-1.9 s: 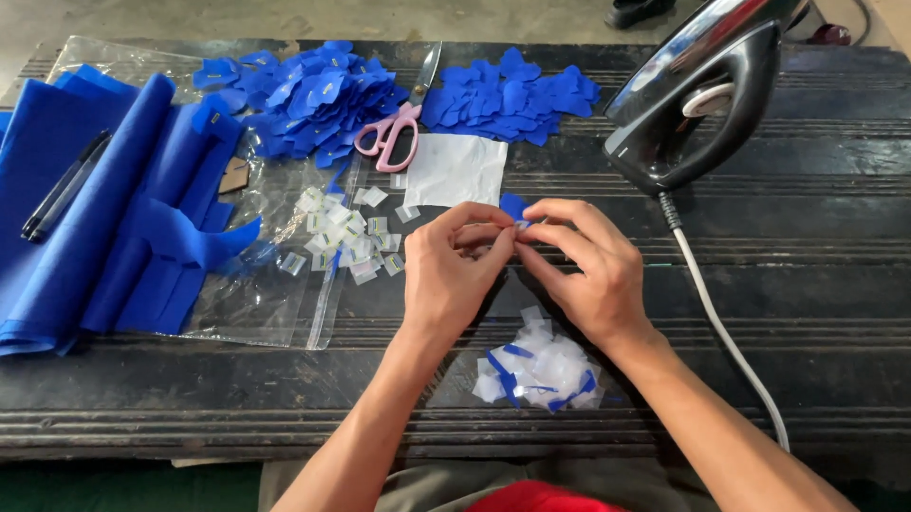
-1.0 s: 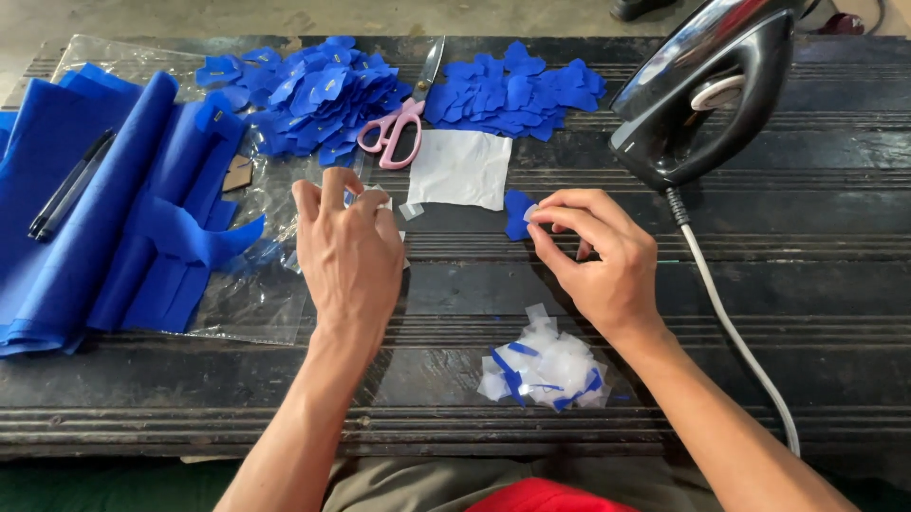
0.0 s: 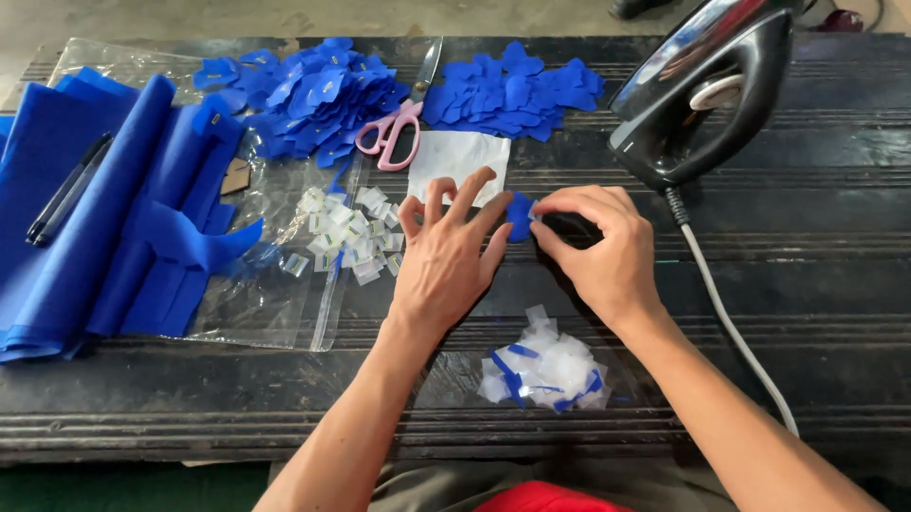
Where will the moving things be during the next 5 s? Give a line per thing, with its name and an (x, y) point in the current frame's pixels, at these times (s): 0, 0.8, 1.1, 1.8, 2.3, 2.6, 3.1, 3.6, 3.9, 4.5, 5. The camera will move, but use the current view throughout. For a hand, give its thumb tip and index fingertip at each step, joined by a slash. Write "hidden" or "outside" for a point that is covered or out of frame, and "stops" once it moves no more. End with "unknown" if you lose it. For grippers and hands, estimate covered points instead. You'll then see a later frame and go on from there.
small clear transfer label film: (534, 212) (537, 207) (526, 211) (515, 219) stops
right hand: (527, 224)/(539, 212) (531, 217)/(542, 208) (523, 223)/(530, 213) (516, 226)/(517, 207) (518, 228)/(519, 202) (520, 223)/(521, 199) stops

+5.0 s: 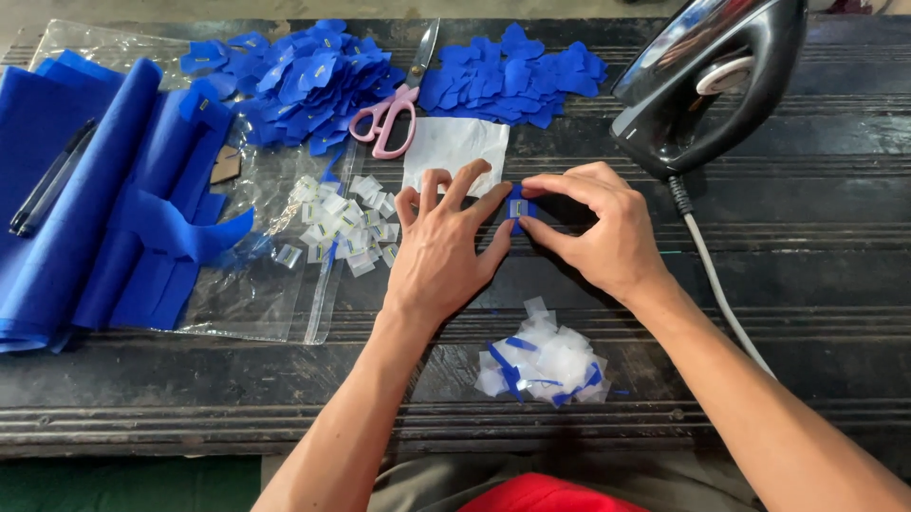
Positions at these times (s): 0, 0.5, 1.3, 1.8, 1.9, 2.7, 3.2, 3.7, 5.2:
white square pressing cloth: (457, 152) (457, 152) (457, 152) (457, 152) (457, 152) (457, 152) (457, 152) (457, 152) (526, 204)
left hand: (507, 227)/(505, 190) (506, 228)/(504, 191) (506, 228)/(505, 192) (505, 227)/(504, 192) (506, 226)/(504, 190) (505, 227)/(504, 190) (493, 217)/(496, 176) (460, 203)/(459, 185) (481, 208)/(478, 197)
right hand: (519, 218)/(523, 182) (519, 222)/(525, 182) (520, 217)/(521, 186) (519, 218)/(523, 184) (520, 218)/(522, 184) (523, 222)/(527, 182) (522, 221)/(525, 183) (527, 208)/(533, 180) (580, 184)/(558, 186)

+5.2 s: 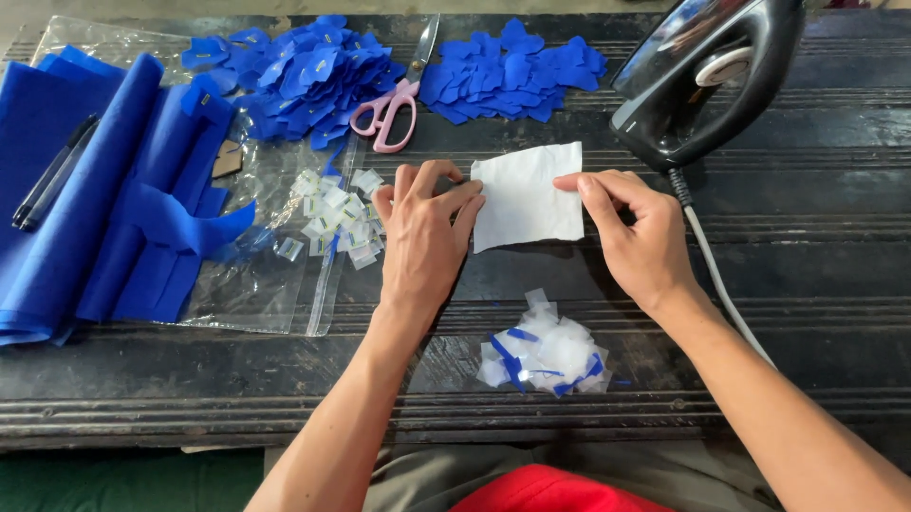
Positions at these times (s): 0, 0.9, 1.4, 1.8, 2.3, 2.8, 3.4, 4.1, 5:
black and chrome clothes iron: (710, 64) (710, 64) (710, 64) (710, 64) (710, 64) (716, 54) (658, 102) (642, 229) (632, 224)
right hand: (580, 175)/(558, 178) (539, 219)/(547, 192) (543, 220)/(549, 190) (545, 217)/(550, 184) (708, 140)/(752, 185) (732, 91)/(734, 94) (684, 80)/(681, 78) (616, 208)/(662, 187) (613, 205)/(660, 180)

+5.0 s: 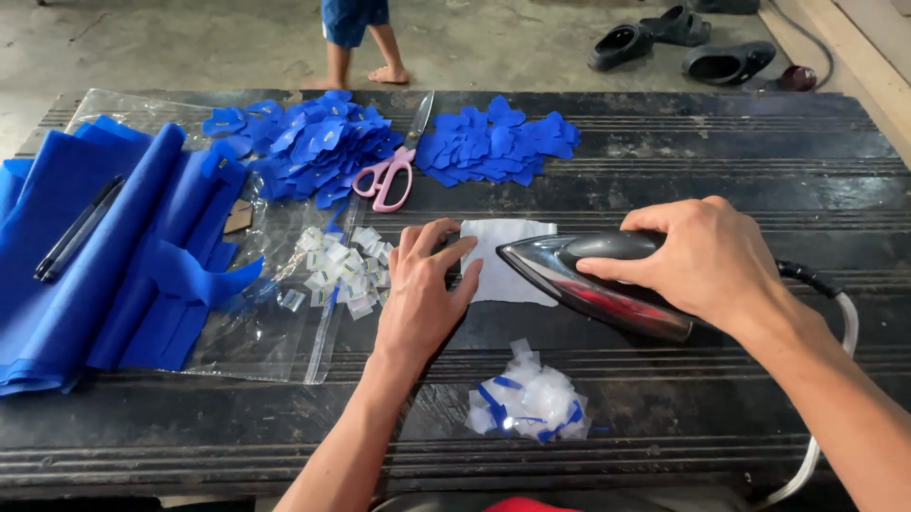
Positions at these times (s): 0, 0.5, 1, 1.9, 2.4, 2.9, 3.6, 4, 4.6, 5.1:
black and chrome clothes iron: (605, 279) (613, 282) (608, 282) (655, 167) (664, 136) (668, 145) stops
white square pressing cloth: (505, 260) (505, 260) (505, 260) (505, 260) (505, 260) (505, 260) (505, 260) (509, 259) (504, 238) (493, 227)
left hand: (478, 265)/(475, 244) (478, 265)/(475, 247) (479, 265)/(475, 245) (478, 265)/(474, 246) (477, 262)/(474, 245) (478, 263)/(473, 245) (507, 301)/(501, 270) (499, 278)/(495, 273) (490, 268)/(488, 273) (484, 256)/(487, 258)
right hand: (587, 263)/(627, 240) (592, 267)/(631, 253) (590, 269)/(629, 249) (668, 146)/(680, 152) (689, 139)/(701, 162) (700, 148)/(703, 173) (562, 254)/(572, 240) (570, 253)/(564, 242) (538, 260)/(525, 261) (524, 265)/(516, 268)

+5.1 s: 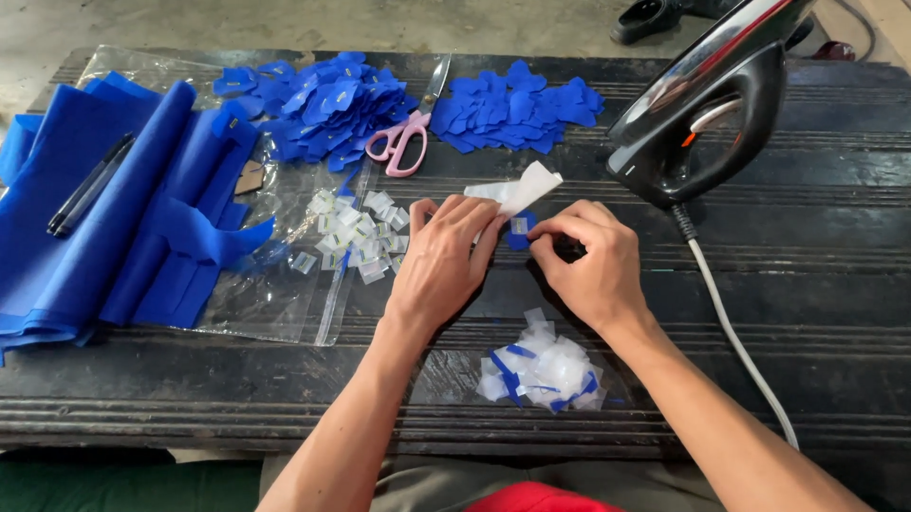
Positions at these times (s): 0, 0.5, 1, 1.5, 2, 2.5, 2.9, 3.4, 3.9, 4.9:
white square pressing cloth: (511, 192) (487, 191) (469, 189) (468, 178) (471, 180) (463, 172) stops
left hand: (502, 221)/(504, 224) (471, 217)/(469, 222) (470, 206)/(453, 209) (483, 203)/(450, 192) (487, 208)/(453, 195) (519, 238)/(510, 213) (515, 246)/(506, 218) (515, 241)/(509, 209) stops
right hand: (542, 233)/(534, 235) (541, 233)/(534, 242) (542, 235)/(536, 242) (545, 238)/(534, 243) (544, 238)/(535, 243) (539, 229)/(536, 221) (523, 236)/(525, 218) (524, 233)/(527, 213) stops

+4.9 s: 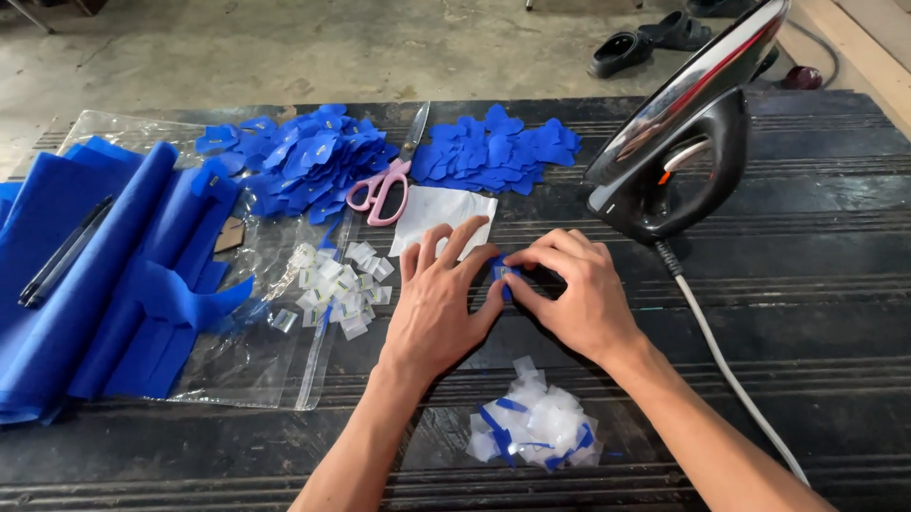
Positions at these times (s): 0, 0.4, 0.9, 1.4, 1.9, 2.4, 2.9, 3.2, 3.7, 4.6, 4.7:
small blue fabric cutout: (503, 276) (501, 275) (501, 276) (500, 277) (501, 276) (501, 276) (504, 278) (502, 274) (503, 262) stops
small clear transfer label film: (503, 273) (503, 273) (503, 273) (503, 273) (503, 274) (501, 275) (517, 277) (533, 334) (531, 359) stops
left hand: (498, 286)/(495, 256) (498, 285)/(495, 258) (497, 286)/(494, 259) (496, 286)/(493, 258) (498, 292)/(492, 259) (496, 291)/(493, 258) (495, 293)/(492, 257) (489, 286)/(488, 262) (488, 273)/(495, 259) (485, 266)/(484, 218) (484, 265)/(483, 218)
right hand: (502, 277)/(509, 265) (505, 275)/(508, 263) (505, 275)/(508, 263) (504, 277)/(505, 264) (506, 272)/(505, 262) (507, 274)/(506, 263) (513, 272)/(522, 272) (531, 328)/(546, 322) (530, 288)/(520, 254) (506, 259)/(506, 225) (508, 253)/(507, 225)

